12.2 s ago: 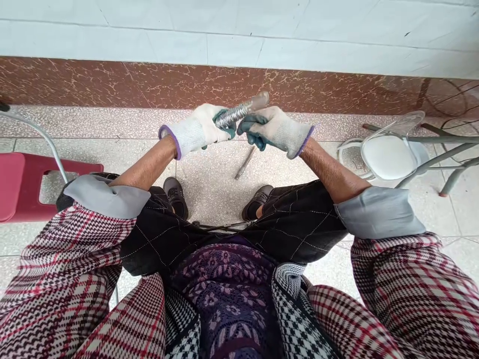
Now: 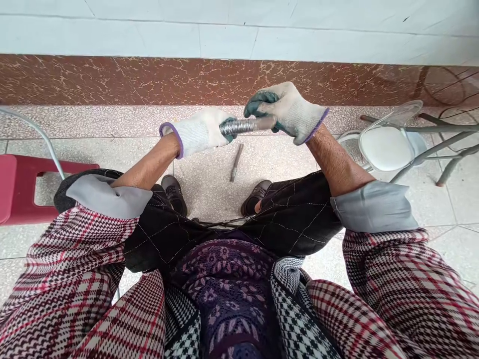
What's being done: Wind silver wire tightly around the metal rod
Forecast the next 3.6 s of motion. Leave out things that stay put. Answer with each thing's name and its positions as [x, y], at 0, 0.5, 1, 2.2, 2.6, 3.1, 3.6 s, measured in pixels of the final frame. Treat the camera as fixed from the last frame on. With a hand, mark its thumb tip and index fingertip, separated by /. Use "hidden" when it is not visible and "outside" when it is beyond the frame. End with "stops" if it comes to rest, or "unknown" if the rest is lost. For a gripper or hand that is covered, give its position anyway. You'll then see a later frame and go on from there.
metal rod wrapped in silver wire: hidden [235, 135] [233, 94] [234, 56] [231, 119] [229, 67] [222, 104]
thin metal stick: [237, 163] [237, 163] [238, 163] [245, 170] [241, 161] [242, 159] [229, 168]
right hand: [248, 118]/[247, 121] [241, 126]/[240, 133] [237, 133]/[235, 134] [248, 97]/[246, 97] [237, 109]/[243, 114] [243, 98]/[241, 104] [233, 112]/[233, 117]

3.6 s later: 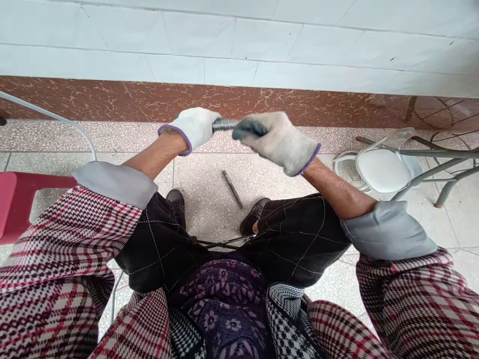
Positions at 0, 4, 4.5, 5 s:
metal rod wrapped in silver wire: [227, 125] [232, 104] [248, 103] [252, 145]
thin metal stick: [233, 188] [226, 183] [226, 182] [227, 177]
left hand: [213, 134]/[216, 132] [218, 131]/[221, 126] [230, 136]/[236, 128] [230, 158]/[232, 155]
right hand: [239, 135]/[238, 140] [242, 147]/[236, 152] [250, 141]/[245, 145] [257, 137]/[251, 140]

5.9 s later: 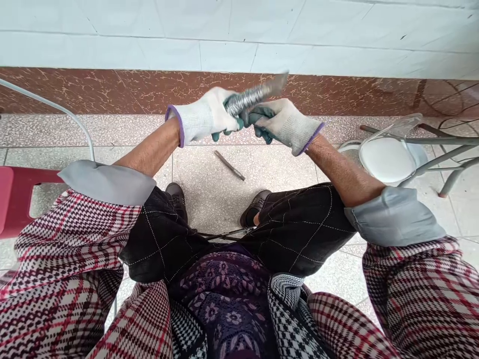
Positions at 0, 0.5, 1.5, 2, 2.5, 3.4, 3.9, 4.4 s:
metal rod wrapped in silver wire: [254, 95] [252, 129] [235, 116] [244, 87] [257, 118] [230, 118] [243, 104] [251, 112]
thin metal stick: [230, 166] [233, 162] [240, 162] [242, 163] [243, 164] [253, 156] [248, 162] [249, 151]
left hand: [235, 130]/[241, 125] [232, 145]/[233, 141] [221, 129]/[223, 127] [230, 125]/[235, 117] [234, 137]/[236, 135] [213, 127]/[216, 128] [225, 124]/[227, 123] [233, 131]/[237, 124]
right hand: [249, 126]/[249, 129] [259, 120]/[255, 122] [240, 129]/[242, 135] [246, 132]/[244, 138] [257, 125]/[252, 129] [246, 128]/[239, 134] [245, 134]/[240, 139] [253, 124]/[250, 127]

